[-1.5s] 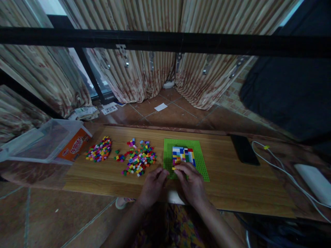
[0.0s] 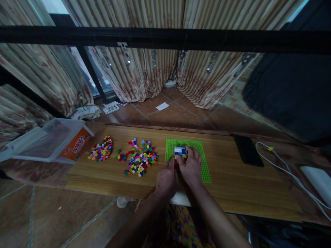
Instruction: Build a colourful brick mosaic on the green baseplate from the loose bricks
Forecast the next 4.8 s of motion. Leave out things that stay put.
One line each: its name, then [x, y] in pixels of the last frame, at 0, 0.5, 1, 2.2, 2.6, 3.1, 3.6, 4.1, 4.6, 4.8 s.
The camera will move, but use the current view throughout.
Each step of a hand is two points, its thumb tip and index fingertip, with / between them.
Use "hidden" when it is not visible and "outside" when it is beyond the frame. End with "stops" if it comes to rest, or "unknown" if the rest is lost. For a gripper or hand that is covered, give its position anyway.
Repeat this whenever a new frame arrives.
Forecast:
small light blue brick: hidden hidden hidden hidden hidden [170, 175] [172, 163] stops
left hand: [175, 170]/[175, 158] [174, 169]/[173, 156] [173, 169]/[174, 158] [126, 170]/[127, 164] [132, 162]/[132, 162] [170, 171]/[171, 177] [167, 166]/[169, 162] [169, 167]/[172, 161] stops
right hand: [179, 155]/[186, 147] [197, 155]/[199, 148] [185, 156]/[191, 148] [166, 165]/[169, 149] [167, 165]/[171, 150] [173, 180]/[174, 170] [172, 165]/[172, 161] [175, 161]/[176, 154] [174, 158]/[180, 149] [173, 157]/[179, 149]

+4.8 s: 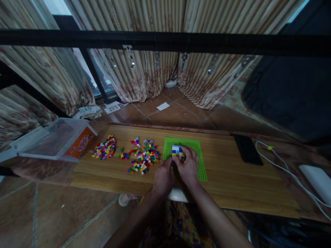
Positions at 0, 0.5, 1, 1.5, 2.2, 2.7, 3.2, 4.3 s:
small orange brick: hidden hidden hidden [160, 170] [177, 159] [177, 158] hidden hidden
left hand: [171, 167]/[174, 159] [148, 181]/[151, 174] [136, 183]/[139, 176] [141, 182]/[142, 176] [170, 169]/[172, 158] [169, 171]/[177, 160] [169, 172]/[177, 160] [145, 184]/[148, 175]
right hand: [175, 156]/[181, 148] [182, 171]/[180, 166] [153, 168]/[150, 168] [162, 171]/[160, 171] [179, 161]/[177, 161] [181, 161]/[178, 159] [181, 158]/[182, 156] [178, 175]/[175, 173]

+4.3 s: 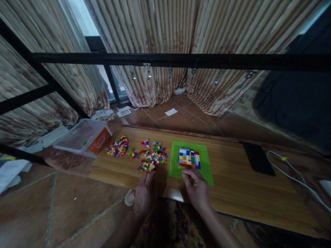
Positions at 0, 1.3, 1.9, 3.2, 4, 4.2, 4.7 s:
small green brick: hidden hidden hidden hidden [134, 171] [163, 180] [183, 165]
left hand: [153, 181]/[157, 174] [141, 173]/[142, 165] [140, 172]/[144, 163] [140, 173]/[144, 165] [141, 172]/[142, 167] [142, 170]/[142, 165] [156, 172]/[156, 165]
right hand: [185, 175]/[182, 174] [145, 168]/[143, 163] [151, 149]/[149, 148] [135, 150]/[133, 150] [135, 170]/[134, 170] [164, 182]/[161, 180] [185, 167]/[182, 166]

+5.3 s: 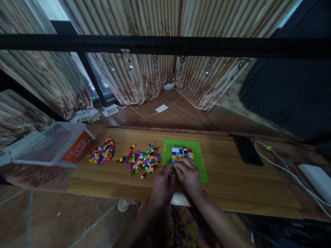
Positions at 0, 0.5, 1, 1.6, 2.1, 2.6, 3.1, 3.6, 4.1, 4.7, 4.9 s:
small yellow brick: hidden hidden hidden hidden hidden [161, 181] [179, 176] [177, 164] [180, 164] [178, 162] [178, 162]
left hand: [172, 176]/[175, 164] [172, 176]/[174, 164] [151, 179]/[153, 171] [122, 164]/[122, 159] [139, 175]/[141, 170] [160, 186]/[165, 179] [154, 173]/[157, 172] [154, 166]/[156, 162] [173, 161]/[173, 159] [177, 162]/[174, 160] [177, 162]/[174, 159]
right hand: [175, 165]/[173, 168] [175, 166]/[173, 168] [188, 173]/[184, 169] [182, 183]/[180, 178] [169, 184]/[166, 179] [162, 181]/[161, 181] [181, 178]/[179, 176] [181, 166]/[178, 164] [183, 166]/[181, 163] [180, 165]/[178, 162] [181, 166]/[178, 162]

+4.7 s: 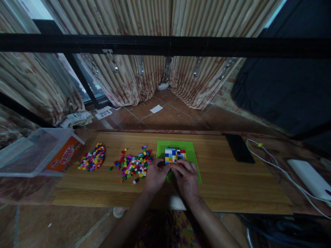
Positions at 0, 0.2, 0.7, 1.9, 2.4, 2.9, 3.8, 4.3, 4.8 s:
green baseplate with brick mosaic: [177, 161] [177, 161] [177, 161] [180, 170] stops
left hand: [170, 165]/[168, 163] [170, 165]/[167, 162] [170, 164]/[167, 162] [166, 163]/[167, 159] [173, 157]/[171, 154] [170, 174]/[169, 166] [174, 178]/[177, 178] [171, 182]/[168, 162] [168, 185]/[168, 164]
right hand: [173, 167]/[171, 165] [174, 168]/[171, 165] [178, 168]/[174, 165] [195, 166]/[192, 162] [186, 156]/[185, 154] [199, 169]/[194, 167] [190, 178]/[186, 178] [191, 179]/[196, 159] [169, 145]/[172, 140]

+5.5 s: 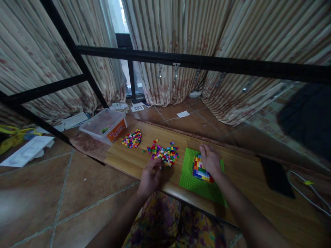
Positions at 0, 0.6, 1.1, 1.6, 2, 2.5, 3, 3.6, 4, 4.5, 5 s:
small magenta brick: hidden [159, 147] [166, 158] [175, 173] [183, 189] [192, 187] [202, 186] [198, 178] [201, 168] [197, 162] [197, 161]
left hand: [159, 170]/[162, 161] [139, 150]/[142, 144] [140, 149]/[142, 145] [166, 168]/[165, 165] [184, 186]/[186, 189] [191, 194]/[191, 198] [187, 181]/[187, 183] [199, 178]/[197, 179] [201, 168]/[200, 168] [193, 165]/[198, 162] [195, 165]/[201, 163]
right hand: [202, 148]/[199, 146] [162, 149]/[156, 146] [159, 149]/[157, 147] [176, 177]/[174, 169] [184, 193]/[180, 186] [188, 201]/[185, 195] [202, 190]/[199, 183] [201, 182]/[199, 174] [203, 170]/[199, 170] [199, 163]/[197, 163] [199, 165]/[197, 163]

